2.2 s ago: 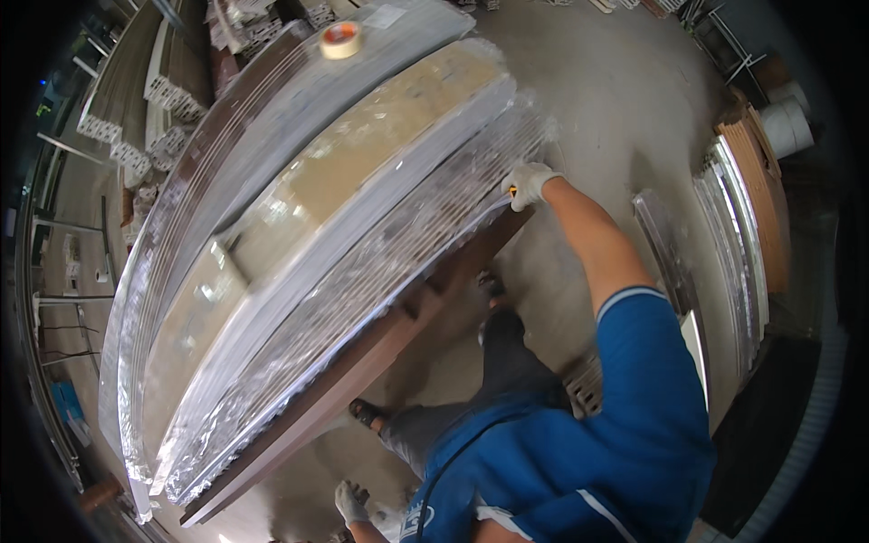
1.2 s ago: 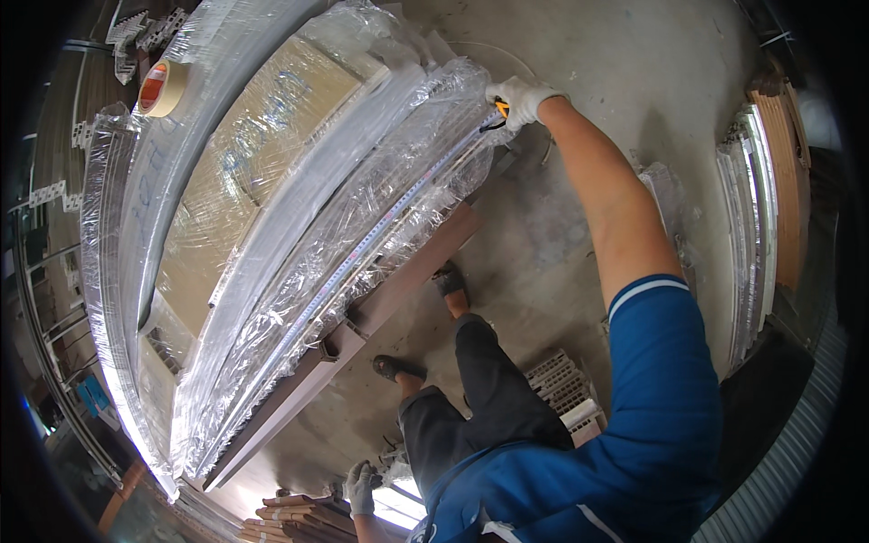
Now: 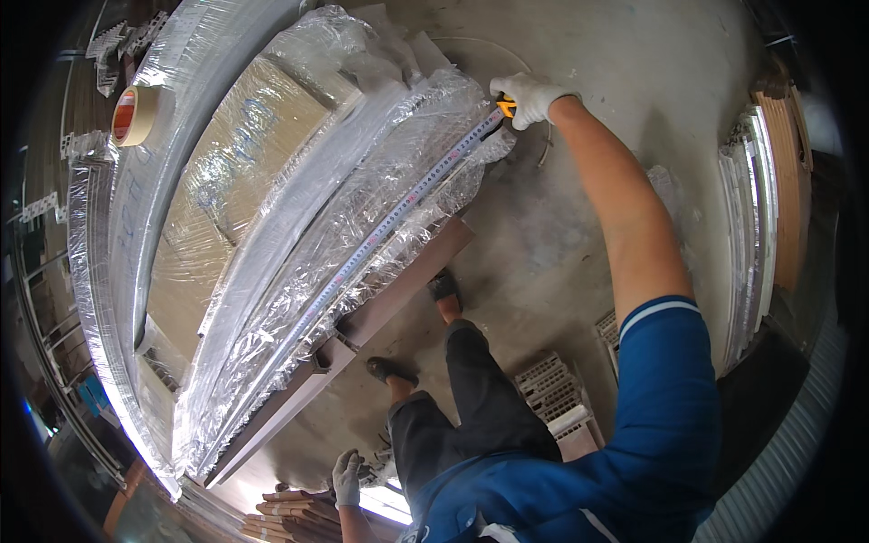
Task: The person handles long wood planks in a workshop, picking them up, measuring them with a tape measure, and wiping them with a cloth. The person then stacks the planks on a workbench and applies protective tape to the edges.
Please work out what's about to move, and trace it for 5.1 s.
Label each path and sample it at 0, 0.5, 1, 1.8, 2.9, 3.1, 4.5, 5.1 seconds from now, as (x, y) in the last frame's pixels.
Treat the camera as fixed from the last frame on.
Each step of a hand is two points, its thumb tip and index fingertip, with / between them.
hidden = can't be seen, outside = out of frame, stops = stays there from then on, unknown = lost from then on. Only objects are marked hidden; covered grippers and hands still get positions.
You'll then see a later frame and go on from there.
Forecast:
yellow tape measure: (506, 106) (520, 107) (516, 292) (304, 506) (251, 526) outside hidden hidden
left hand: (354, 455)/(356, 450) (358, 441)/(361, 435) (280, 419)/(289, 401) (245, 508)/(245, 505) (297, 535)/(297, 527) outside/(263, 539) (203, 477)/(205, 472) (184, 452)/(185, 449)
right hand: (523, 126)/(500, 98) (518, 114)/(500, 99) (541, 275)/(516, 250) (321, 489)/(307, 473) (260, 532)/(243, 520) outside (205, 480)/(192, 474) (201, 480)/(193, 476)

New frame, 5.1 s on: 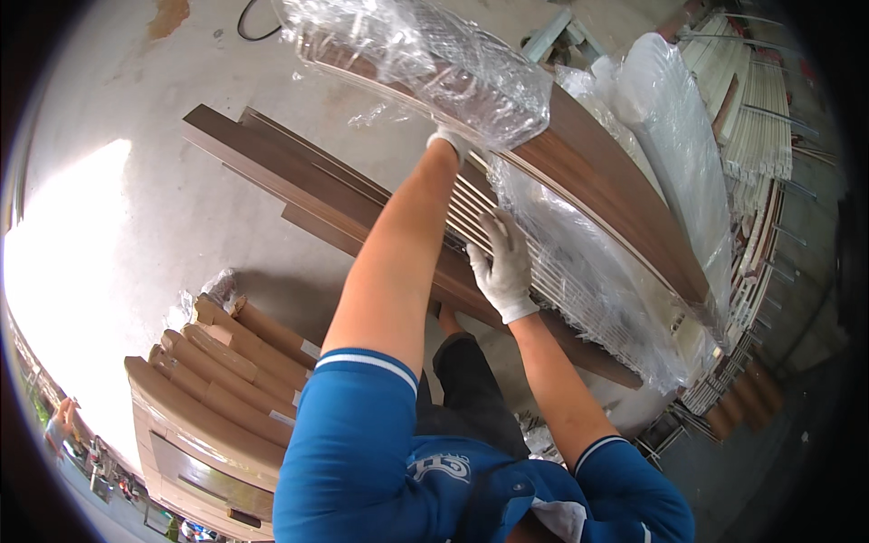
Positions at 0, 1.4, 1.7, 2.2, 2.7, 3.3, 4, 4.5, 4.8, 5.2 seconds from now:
bunch of thin brown planks: (530, 265) (506, 266) (504, 267) (524, 327) (598, 395) (614, 407) (620, 425) (621, 427) (613, 437) (503, 427)
left hand: (469, 115)/(464, 116) (437, 180)/(431, 181) (431, 189)/(425, 195) (398, 247)/(394, 252) (383, 322)/(376, 310) (570, 378)/(534, 361) (553, 398)/(528, 386) (544, 382)/(546, 347) (455, 396)/(491, 369) (310, 398)/(341, 377)
right hand: (475, 243)/(491, 212) (501, 261)/(494, 263) (503, 264)/(495, 264) (554, 316)/(529, 311) (568, 372)/(562, 361) (593, 412)/(575, 387) (602, 417)/(600, 394) (612, 426)/(604, 404) (594, 433)/(592, 408) (604, 466)/(612, 442)

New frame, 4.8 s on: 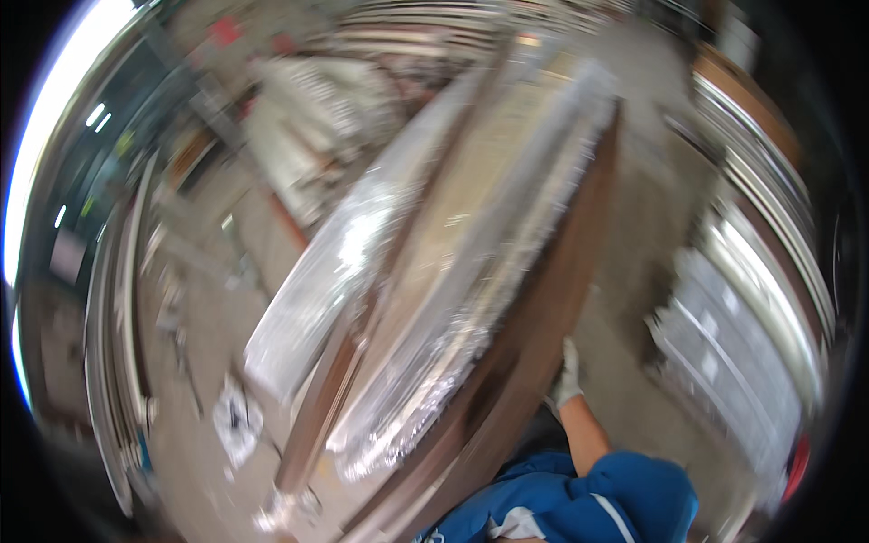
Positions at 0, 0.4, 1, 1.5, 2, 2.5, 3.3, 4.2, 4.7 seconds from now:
bunch of thin brown planks: (543, 346) (444, 501) (367, 525) outside outside (192, 524) (153, 442) (137, 404) (135, 389)
left hand: (401, 524)/(377, 510) outside outside outside outside outside outside (165, 453)/(172, 450) (146, 450)/(155, 437)
right hand: (570, 337)/(547, 335) (567, 371)/(552, 345) (431, 519)/(384, 446) outside outside outside (180, 482)/(185, 480) (192, 498)/(199, 478) (137, 413)/(143, 401)

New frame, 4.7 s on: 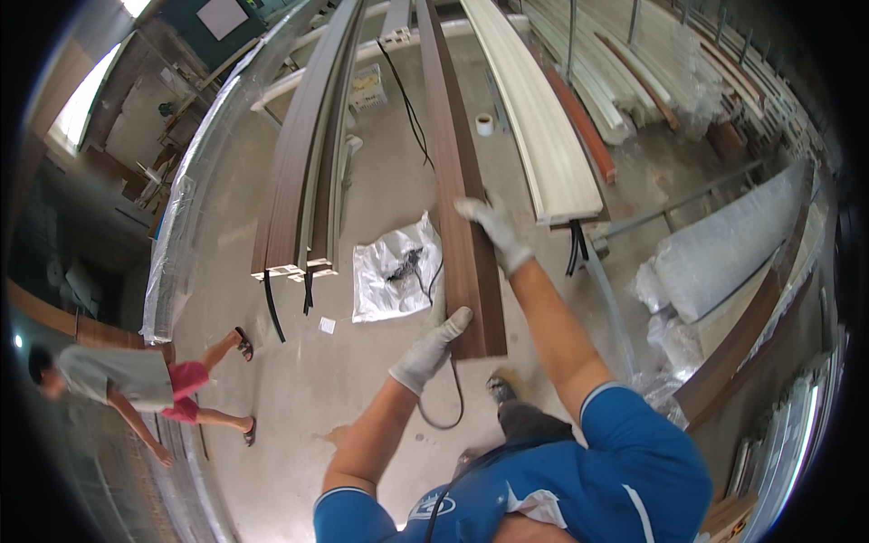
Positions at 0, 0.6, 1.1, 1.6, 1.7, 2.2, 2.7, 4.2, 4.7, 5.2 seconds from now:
bunch of thin brown planks: (452, 156) (436, 128) (445, 94) stops
long brown plank: (693, 437) (693, 437) (693, 437) (693, 437) (693, 437) (693, 437) (660, 439) (697, 447) (723, 463) (756, 296)
left hand: (459, 299)/(448, 269) (422, 215)/(437, 214) (411, 414)/(409, 419) (443, 392)/(439, 384) (482, 389)/(480, 381) (603, 417)/(600, 409) (568, 408)/(560, 400) (669, 476)/(662, 472) (675, 531)/(682, 518) (752, 415)/(755, 364)
right hand: (458, 203)/(462, 189) (525, 354)/(529, 348) (570, 458)/(574, 457) (672, 424)/(684, 423) (673, 420)/(683, 417) (670, 430)/(672, 427) (557, 505)/(551, 504) (545, 530)/(549, 542) outside (550, 508)/(583, 508)

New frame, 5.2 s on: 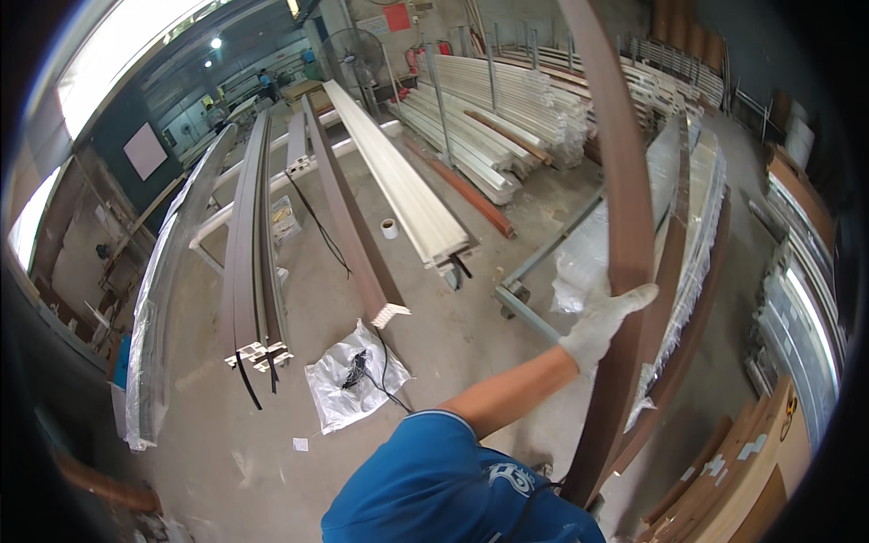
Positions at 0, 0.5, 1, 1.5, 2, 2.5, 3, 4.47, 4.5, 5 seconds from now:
bunch of thin brown planks: (342, 210) (342, 210) (342, 210) (342, 210) (340, 221) (340, 213) (351, 232) (342, 224) (341, 223) (342, 236)
long brown plank: (629, 231) (438, 192) (364, 192) (366, 193) (391, 240) (375, 215) (339, 310) stops
left hand: (654, 289)/(637, 263) (442, 209)/(439, 209) (367, 182)/(371, 193) (364, 174)/(374, 186) (350, 205)/(353, 203) (365, 285)/(375, 285) (359, 287)/(376, 288) (390, 300)/(346, 287) (390, 301)/(346, 286) (388, 302)/(342, 280)
right hand: (566, 499)/(601, 485) (516, 459)/(543, 430) (462, 378)/(476, 359) (424, 298)/(430, 301) (430, 280)/(430, 280) (435, 287)/(428, 291) (465, 308)/(460, 311) (505, 226)/(505, 223) (500, 225)/(500, 222) (433, 186)/(431, 183)

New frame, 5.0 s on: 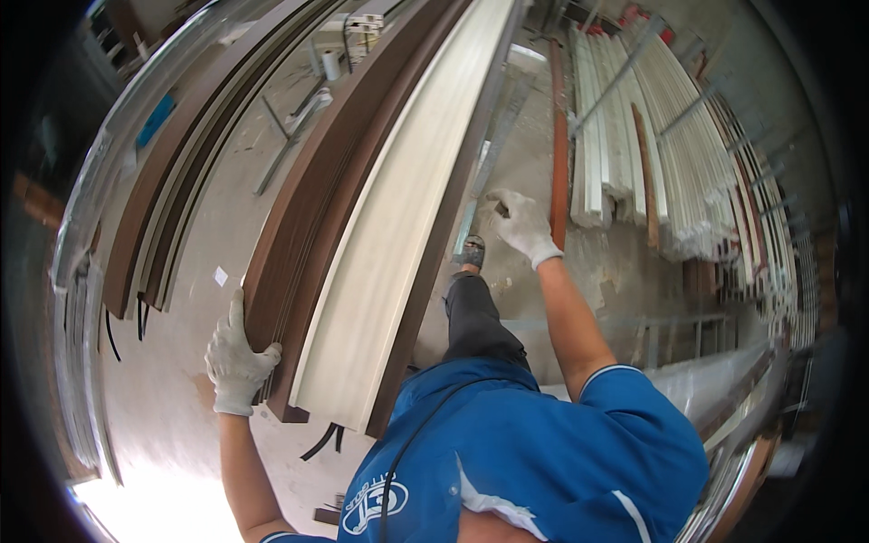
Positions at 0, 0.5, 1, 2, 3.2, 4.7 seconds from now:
bunch of thin brown planks: (319, 176) (363, 85) (413, 19) (410, 25) (362, 33) outside
cream and brown door frame profile: (401, 204) (401, 204) (401, 204) (401, 204) (401, 204) outside
left hand: (271, 349)/(234, 289) (319, 200)/(283, 174) (391, 66)/(366, 51) (392, 67)/(366, 56) (410, 16)/(385, 2) (501, 59)/(474, 37)
right hand: (485, 213)/(492, 200) (552, 150)/(551, 141) (626, 151)/(628, 150) outside outside (517, 5)/outside

